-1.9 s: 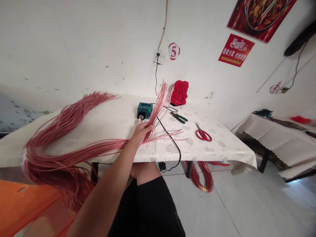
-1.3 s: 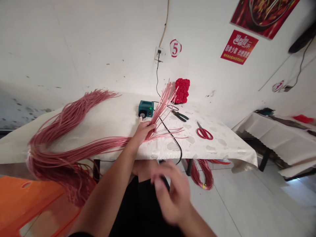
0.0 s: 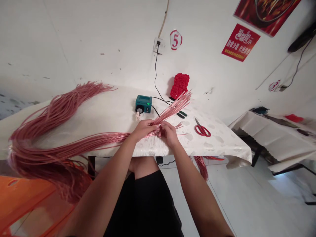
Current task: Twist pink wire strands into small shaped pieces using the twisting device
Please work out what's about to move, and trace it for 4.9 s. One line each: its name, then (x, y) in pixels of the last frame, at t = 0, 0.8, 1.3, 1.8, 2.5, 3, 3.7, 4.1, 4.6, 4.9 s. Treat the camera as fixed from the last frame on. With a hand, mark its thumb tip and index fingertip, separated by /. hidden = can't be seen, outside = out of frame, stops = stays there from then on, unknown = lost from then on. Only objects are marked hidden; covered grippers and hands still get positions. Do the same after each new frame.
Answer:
left hand: (159, 126)/(158, 128) (157, 124)/(157, 126) (158, 126)/(155, 130) (160, 127)/(158, 130) (159, 126)/(158, 128) (156, 120)/(155, 124) (149, 116)/(147, 119) (153, 118)/(151, 121) (157, 123)/(155, 127) (161, 128)/(159, 131)
right hand: (161, 124)/(159, 126) (164, 124)/(165, 131) (164, 125)/(162, 122) (162, 125)/(161, 127) (162, 125)/(163, 127) (166, 124)/(165, 128) (171, 123)/(170, 124) (174, 122)/(177, 125) (164, 123)/(162, 121) (163, 123)/(162, 129)

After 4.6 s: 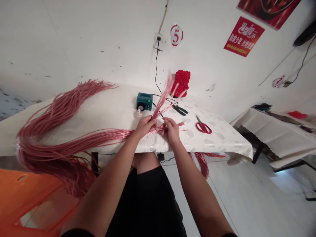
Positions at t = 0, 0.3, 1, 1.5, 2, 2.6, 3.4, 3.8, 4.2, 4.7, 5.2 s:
left hand: (158, 120)/(156, 124) (162, 125)/(160, 128) (160, 122)/(160, 125) (156, 118)/(156, 121) (157, 119)/(153, 124) (160, 124)/(157, 128) (161, 126)/(159, 129) (159, 122)/(159, 126) (155, 119)/(156, 121) stops
right hand: (165, 120)/(163, 119) (164, 120)/(163, 126) (163, 120)/(161, 124) (165, 119)/(163, 126) (163, 121)/(160, 122) (163, 121)/(162, 125) (163, 121)/(163, 122) (164, 121)/(164, 124) (165, 120)/(164, 124) (164, 120)/(163, 130) (167, 120)/(164, 121)

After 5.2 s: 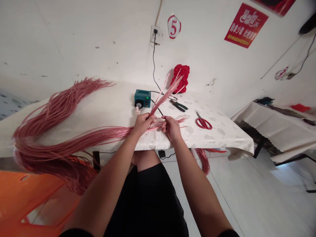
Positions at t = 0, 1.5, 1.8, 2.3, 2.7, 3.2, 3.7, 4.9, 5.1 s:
left hand: (155, 116)/(156, 119) (159, 123)/(159, 123) (159, 121)/(158, 123) (155, 116)/(153, 120) (151, 112)/(149, 117) (159, 121)/(157, 122) (153, 113)/(152, 118) (160, 121)/(158, 126) (159, 119)/(156, 125)
right hand: (166, 116)/(162, 118) (160, 120)/(160, 122) (160, 119)/(161, 123) (165, 117)/(161, 122) (167, 117)/(167, 126) (161, 119)/(159, 120) (164, 116)/(161, 122) (161, 119)/(161, 122) (162, 118)/(162, 122)

